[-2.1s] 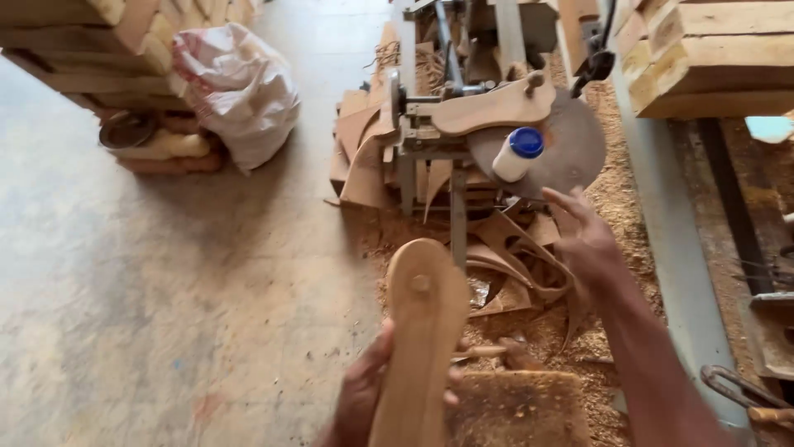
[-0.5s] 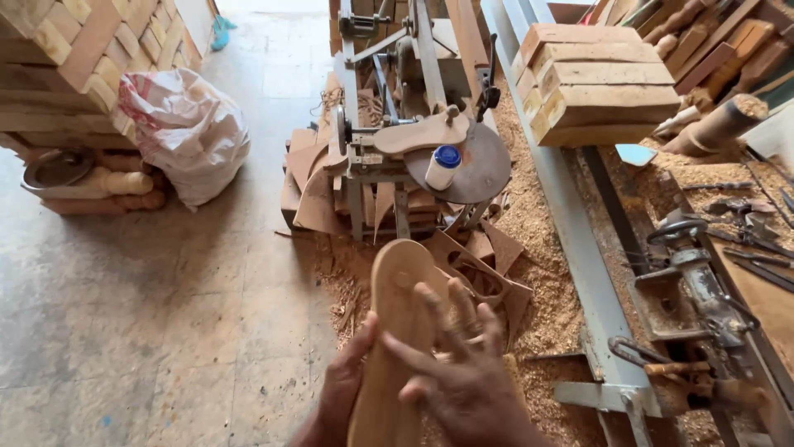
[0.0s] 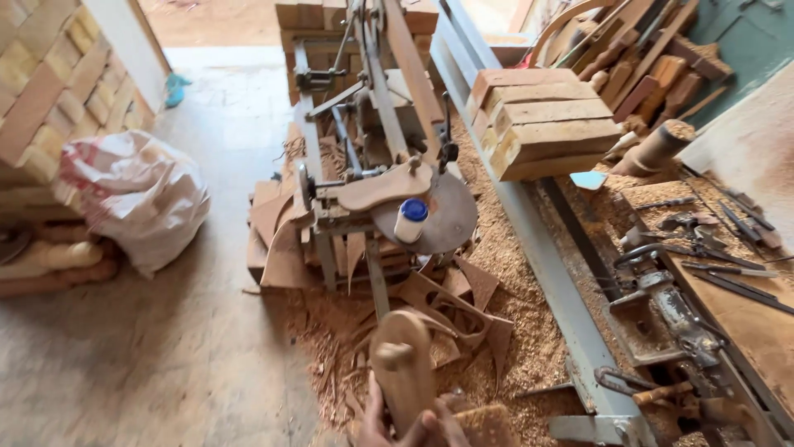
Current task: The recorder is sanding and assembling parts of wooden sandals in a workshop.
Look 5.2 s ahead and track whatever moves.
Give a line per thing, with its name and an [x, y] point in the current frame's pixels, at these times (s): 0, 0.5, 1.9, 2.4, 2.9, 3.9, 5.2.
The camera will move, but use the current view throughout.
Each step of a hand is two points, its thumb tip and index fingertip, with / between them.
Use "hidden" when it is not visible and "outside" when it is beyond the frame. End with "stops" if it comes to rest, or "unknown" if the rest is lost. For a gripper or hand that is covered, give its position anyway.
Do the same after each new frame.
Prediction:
wooden sandal with toe knob: [404, 379] [516, 340] hidden hidden [480, 446] stops
wooden sandal with toe knob: [383, 187] [395, 187] hidden hidden [333, 265] [333, 331] [355, 358]
left hand: [426, 404]/[374, 360] [399, 221]/[386, 181] unknown

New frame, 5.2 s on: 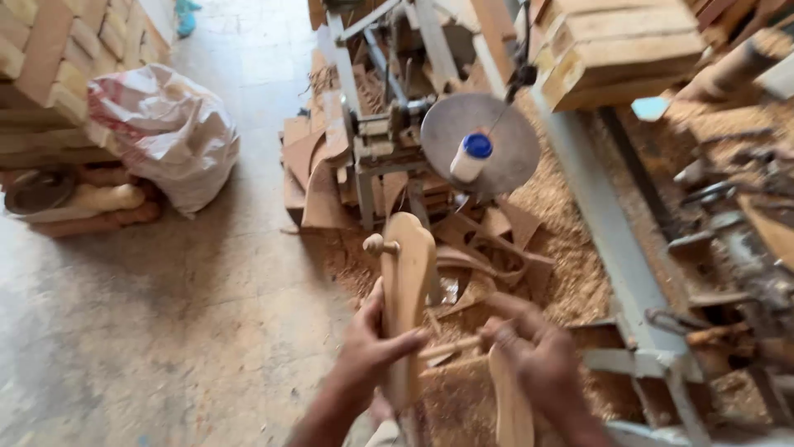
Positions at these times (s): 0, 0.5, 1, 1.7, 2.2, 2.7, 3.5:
wooden sandal with toe knob: [511, 400] [511, 400] [511, 400] [503, 402] [497, 414] [488, 418] [487, 409]
wooden sandal with toe knob: [406, 310] [535, 419] [577, 443] [564, 443] [553, 430] [547, 429] [556, 424]
left hand: [414, 325]/[400, 285] [419, 410]/[422, 410] unknown
right hand: [489, 328]/[478, 324] outside/[572, 417] outside outside/[601, 445] outside/[576, 430] [542, 446]/[553, 418] [534, 432]/[533, 387]

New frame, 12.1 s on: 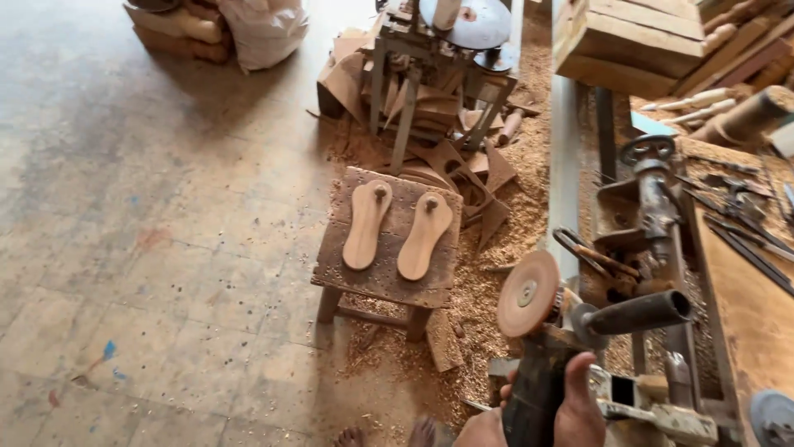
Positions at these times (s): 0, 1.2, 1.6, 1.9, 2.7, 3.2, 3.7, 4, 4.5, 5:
wooden sandal with toe knob: [423, 236] [385, 218] [379, 215] stops
angle grinder with orange sanding disc: [552, 348] [499, 219] [490, 227] stops
left hand: [499, 410]/[501, 416] [412, 280]/[399, 253] stops
right hand: [584, 353]/[527, 348] [500, 244]/[509, 216] [489, 254]/[495, 219] [493, 258]/[495, 218] [486, 255]/[487, 225] [485, 250]/[485, 217] [489, 252]/[480, 220] [484, 246]/[482, 217] [486, 249]/[485, 219] [488, 250]/[492, 218]

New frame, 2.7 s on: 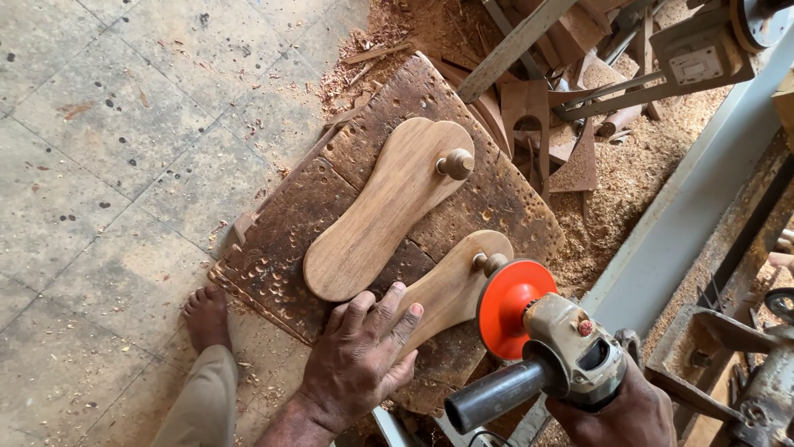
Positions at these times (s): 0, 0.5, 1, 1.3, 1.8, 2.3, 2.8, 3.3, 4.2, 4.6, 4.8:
angle grinder with orange sanding disc: [567, 348] [569, 345] [571, 346] [573, 348] [570, 346] [575, 344] [562, 344] [584, 348] [560, 343] [578, 355] [563, 343]
right hand: [547, 397]/[574, 336] [554, 397]/[585, 331] [555, 397]/[573, 330] [558, 393]/[581, 329] [556, 394]/[582, 333] [556, 394]/[590, 335] [551, 396]/[581, 338] [563, 401]/[592, 339] [535, 385]/[568, 324] [552, 394]/[576, 334] [544, 392]/[581, 334]

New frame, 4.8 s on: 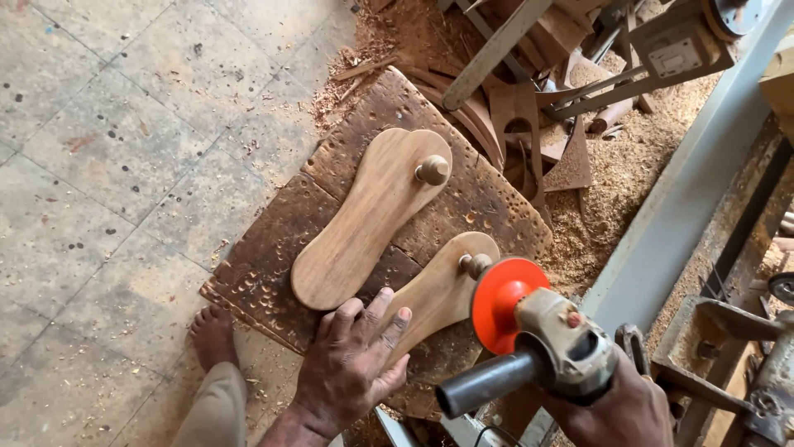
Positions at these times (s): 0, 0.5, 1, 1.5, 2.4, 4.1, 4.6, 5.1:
wooden sandal with toe knob: [371, 217] [371, 217] [371, 217] [371, 217] [371, 217] [371, 217] [371, 217] [402, 280]
wooden sandal with toe knob: [429, 298] [429, 297] [429, 297] [428, 298] [430, 299] [458, 346] [411, 190] [405, 219]
angle grinder with orange sanding disc: [558, 340] [553, 342] [552, 342] [554, 344] [558, 354] hidden hidden [607, 442]
left hand: [406, 364]/[403, 310] [405, 363]/[401, 311] [405, 364]/[403, 309] [405, 366]/[402, 311] [407, 367]/[405, 311] [443, 385]/[449, 327] [418, 241]/[397, 145] [442, 314]/[450, 285]
right hand: [542, 391]/[576, 330] [532, 391]/[554, 326] [530, 389]/[546, 321] [542, 395]/[575, 335] [546, 408]/[570, 347] unknown

